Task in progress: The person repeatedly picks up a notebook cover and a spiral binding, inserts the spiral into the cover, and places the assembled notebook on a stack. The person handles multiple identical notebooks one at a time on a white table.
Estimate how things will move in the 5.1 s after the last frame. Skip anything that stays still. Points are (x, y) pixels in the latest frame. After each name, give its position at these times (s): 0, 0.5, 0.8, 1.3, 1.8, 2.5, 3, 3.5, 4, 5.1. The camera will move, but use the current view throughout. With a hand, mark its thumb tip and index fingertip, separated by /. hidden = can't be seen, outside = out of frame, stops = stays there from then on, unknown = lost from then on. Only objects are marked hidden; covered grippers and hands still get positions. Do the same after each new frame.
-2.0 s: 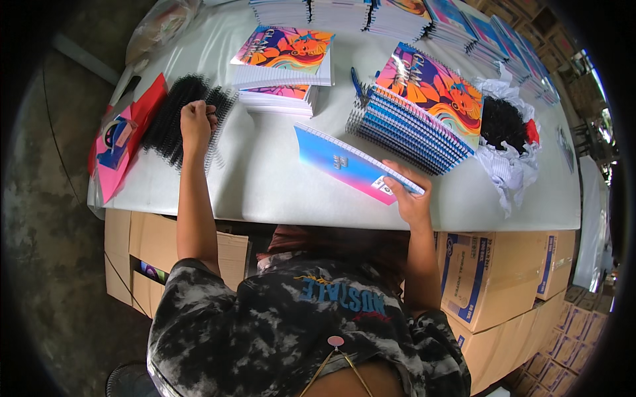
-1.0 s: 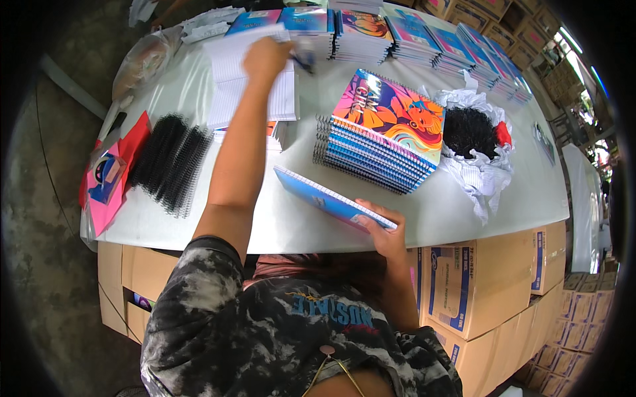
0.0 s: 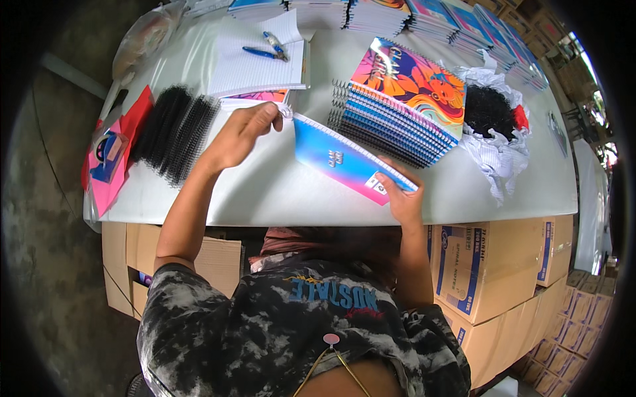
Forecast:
colorful Glam Girl notebook: (348, 162) (349, 160) (347, 161) (343, 163) (339, 169) (340, 167) (335, 171) (314, 181) (319, 185) (320, 179)
black spiral coil: (282, 112) (282, 122) (240, 163) (279, 118) (197, 171) (268, 127) (287, 132) (264, 139) (262, 143) (266, 122)
left hand: (274, 110)/(276, 127) (282, 109)/(274, 140) (280, 104)/(264, 132) (285, 128)/(292, 108) (276, 140)/(285, 128) (284, 127)/(288, 112) (277, 139)/(287, 111) (291, 166)/(241, 100) (302, 216)/(284, 160) (323, 235)/(313, 167)
right hand: (378, 176)/(379, 160) (380, 177)/(379, 160) (377, 178)/(375, 161) (373, 178)/(373, 164) (369, 184)/(368, 170) (369, 182)/(366, 166) (366, 183)/(360, 168) (343, 198)/(337, 179) (343, 197)/(337, 181) (326, 186)/(324, 163)

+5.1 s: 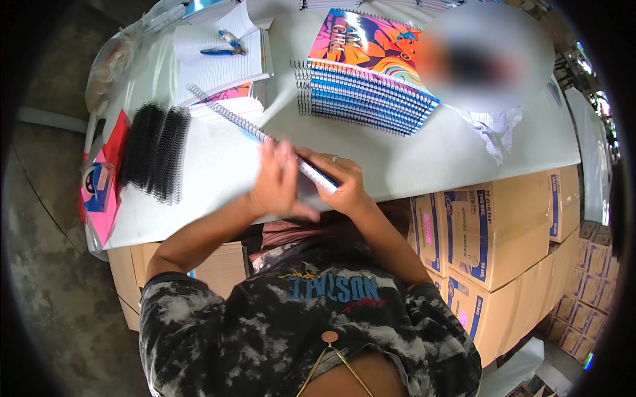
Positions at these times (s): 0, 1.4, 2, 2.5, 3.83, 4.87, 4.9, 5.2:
colorful Glam Girl notebook: (300, 166) (294, 155) (278, 160) (272, 141) (333, 54) (391, 49) stops
black spiral coil: (235, 118) (210, 110) (251, 144) (271, 133) (370, 125) hidden hidden hidden
left hand: (314, 223)/(289, 155) (292, 140)/(243, 63) (293, 197)/(276, 138) (316, 235)/(316, 180) (241, 74)/(198, 35) (193, 85)/(177, 86) stops
right hand: (309, 172)/(300, 149) (316, 155)/(310, 138) (304, 173)/(293, 154) (301, 172)/(296, 145) (419, 68)/(447, 52) outside outside (287, 12)/(295, 15)

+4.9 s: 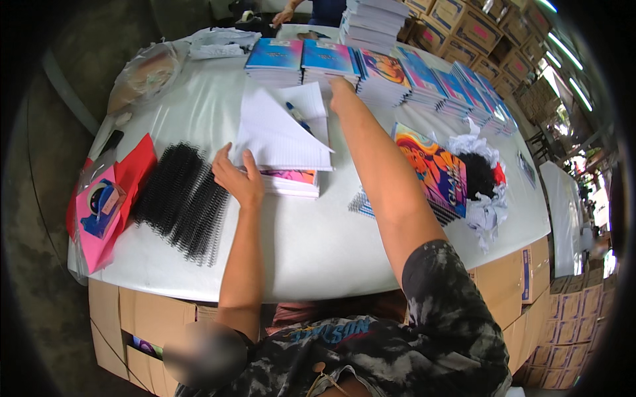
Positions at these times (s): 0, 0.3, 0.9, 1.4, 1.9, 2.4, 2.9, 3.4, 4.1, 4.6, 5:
colorful Glam Girl notebook: (284, 133) (283, 136) (287, 133) (286, 135) (284, 126) (283, 143) (285, 154) (318, 252) (368, 276) (352, 245) (360, 245)
blue-handled pliers: (298, 117) (298, 117) (298, 117) (298, 117) (296, 153) (328, 217) (258, 192) (260, 137) stops
left hand: (247, 153)/(228, 146) (240, 152)/(227, 146) (241, 154)/(232, 147) (279, 146)/(278, 130) (286, 167)/(285, 155) (313, 228)/(315, 218) (247, 222)/(253, 214) (265, 159)/(251, 145) (325, 285)/(326, 279) (312, 245)/(308, 230) (276, 223)/(278, 211)
right hand: (331, 73)/(331, 81) (330, 98)/(333, 102) (320, 96)/(316, 97) (327, 116)/(317, 108) (328, 107)/(322, 98) (332, 147)/(306, 139) (309, 172)/(296, 168) (339, 269)/(333, 258) (406, 273)/(416, 237) (382, 254)/(384, 241) (383, 255)/(381, 239)

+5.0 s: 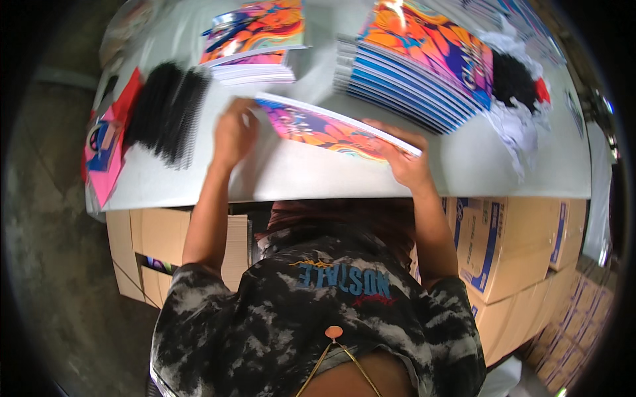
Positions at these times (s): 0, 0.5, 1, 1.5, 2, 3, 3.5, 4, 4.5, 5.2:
colorful Glam Girl notebook: (333, 129) (336, 125) (338, 120) (299, 147) (343, 126) (354, 126) (353, 131) (344, 139) (340, 146) (318, 158)
black spiral coil: hidden (177, 102) (257, 91) (256, 159) (247, 92) (276, 93) (252, 94) (258, 96) (273, 103) (224, 102)
left hand: (253, 117)/(254, 103) (176, 90)/(171, 93) (251, 88)/(253, 107) (276, 158)/(269, 157) (290, 112)/(289, 97) (269, 94)/(268, 109) (274, 94)/(276, 67) (270, 101)/(274, 85) (264, 114)/(276, 87) (300, 186)/(273, 129)
right hand: (368, 145)/(364, 122) (375, 135)/(371, 115) (375, 133)/(374, 115) (308, 220)/(314, 159) (398, 133)/(406, 126) (393, 143)/(392, 125) (390, 149)/(388, 130) (382, 154)/(375, 136) (377, 162)/(369, 144) (347, 183)/(342, 160)

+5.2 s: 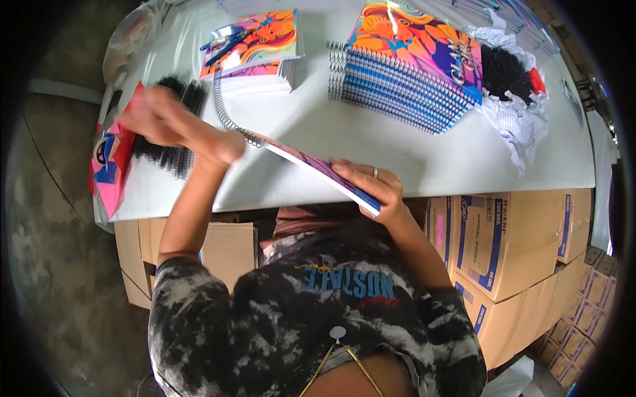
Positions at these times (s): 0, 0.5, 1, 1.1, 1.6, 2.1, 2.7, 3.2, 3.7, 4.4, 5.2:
colorful Glam Girl notebook: (316, 171) (320, 176) (314, 169) (307, 164) (289, 139) (288, 161) (288, 185) (397, 57) (416, 42) stops
colorful Glam Girl notebook: (252, 42) (252, 42) (252, 42) (252, 42) (252, 42) (252, 42) (252, 42) (252, 42) (252, 42) (261, 45) (334, 139)
black spiral coil: (227, 119) (249, 135) (254, 119) (272, 137) (280, 127) (279, 127) (310, 146) (381, 61) (425, 17) stops
left hand: (302, 199)/(273, 144) (314, 226)/(297, 173) (319, 212)/(302, 139) (317, 233)/(319, 183) (334, 219)/(334, 162) (327, 210)/(283, 138) (279, 144)/(288, 133) (345, 10)/outside (351, 23)/(343, 40) (233, 32)/(239, 42) (251, 135)/(251, 114)
right hand: (345, 193)/(339, 172) (339, 186)/(335, 167) (328, 184)/(319, 162) (334, 179)/(327, 158) (318, 177)/(313, 148) (281, 221)/(286, 129) (292, 152)/(301, 140) (548, 122)/(545, 91) (461, 77)/(467, 79) (415, 134)/(423, 120) (366, 156)/(366, 143)

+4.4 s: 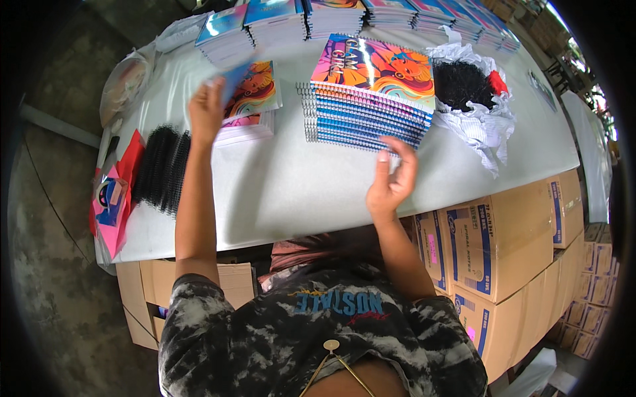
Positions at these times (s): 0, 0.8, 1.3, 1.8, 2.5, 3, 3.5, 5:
colorful Glam Girl notebook: (243, 89) (312, 168) (310, 168) (312, 166) (310, 171) (301, 183) (300, 200) (291, 184)
black spiral coil: hidden hidden (179, 157) (246, 149) (234, 152) (241, 159) (232, 169) (255, 164)
left hand: (218, 79)/(225, 88) (242, 173)/(240, 153) (177, 149)/(173, 153) (239, 146)/(244, 161) (242, 166)/(244, 141) (276, 183)/(244, 131) (278, 212)/(229, 155) (314, 241)/(309, 198)
right hand: (382, 154)/(388, 140) (344, 181)/(343, 169) (344, 175)/(338, 159) (346, 170)/(341, 152) (345, 177)/(337, 161) (337, 186)/(327, 173) (329, 210)/(318, 195) (318, 197)/(305, 175)

